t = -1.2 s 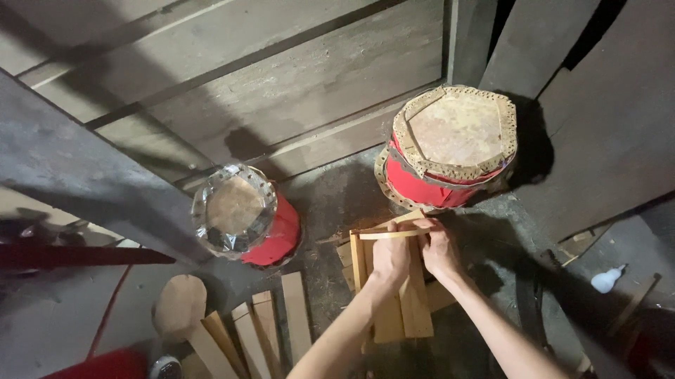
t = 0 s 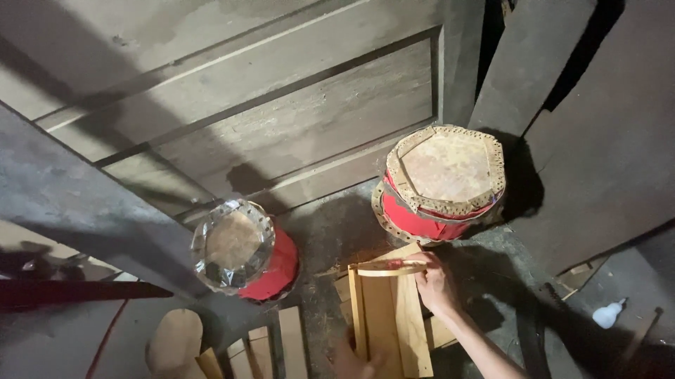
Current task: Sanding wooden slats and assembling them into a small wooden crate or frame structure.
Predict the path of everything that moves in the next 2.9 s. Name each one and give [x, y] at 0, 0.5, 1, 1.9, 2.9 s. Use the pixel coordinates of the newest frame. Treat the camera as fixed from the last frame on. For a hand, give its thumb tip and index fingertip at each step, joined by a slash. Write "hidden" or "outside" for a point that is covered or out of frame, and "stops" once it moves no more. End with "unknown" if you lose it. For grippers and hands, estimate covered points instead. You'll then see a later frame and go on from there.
left hand: [384, 346]/[355, 323] [381, 346]/[367, 325] [348, 345]/[356, 350] [377, 348]/[352, 326] [399, 264]/[410, 267]

